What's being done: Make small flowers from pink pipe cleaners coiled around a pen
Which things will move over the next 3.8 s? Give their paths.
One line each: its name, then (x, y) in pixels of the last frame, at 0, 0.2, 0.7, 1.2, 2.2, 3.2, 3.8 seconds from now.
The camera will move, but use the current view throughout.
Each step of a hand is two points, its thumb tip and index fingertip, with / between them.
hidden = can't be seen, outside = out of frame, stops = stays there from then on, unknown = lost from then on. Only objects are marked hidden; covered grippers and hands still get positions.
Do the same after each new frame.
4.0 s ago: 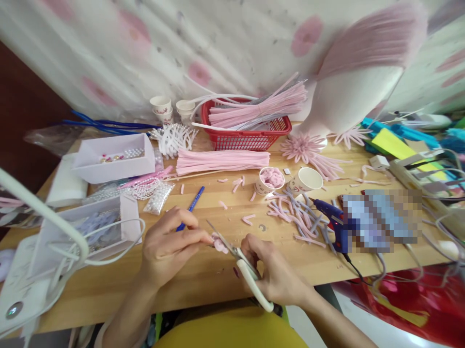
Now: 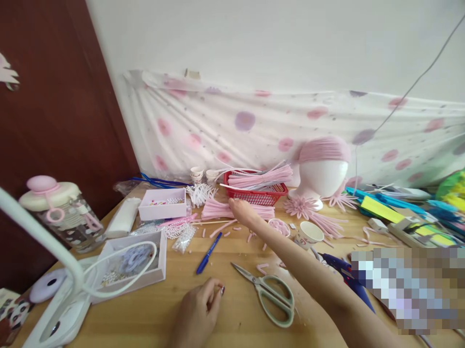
blue pen: (209, 252) (209, 252) (209, 252) (212, 248) (228, 266) (235, 239) (224, 254)
single pink pipe cleaner: hidden hidden (221, 193) (258, 148) (224, 265) (225, 257) (227, 266)
left hand: (217, 291)/(224, 293) (216, 290)/(223, 292) (218, 293)/(224, 294) (205, 258)/(203, 257) (227, 257)/(221, 278) (234, 248)/(230, 244) (235, 258)/(228, 259)
right hand: (229, 214)/(230, 206) (230, 217)/(229, 211) (231, 207)/(233, 205) (265, 187)/(253, 184) (239, 256)/(237, 255) (237, 263)/(238, 267) (241, 254)/(240, 254)

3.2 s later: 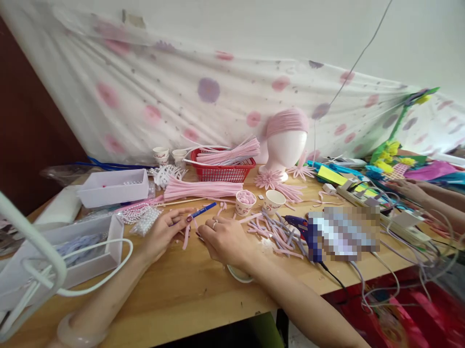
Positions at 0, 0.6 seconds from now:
blue pen: (200, 212) (189, 227)
left hand: (195, 217)/(195, 217) (199, 228)/(193, 232)
right hand: (202, 234)/(204, 237) (204, 223)/(205, 225)

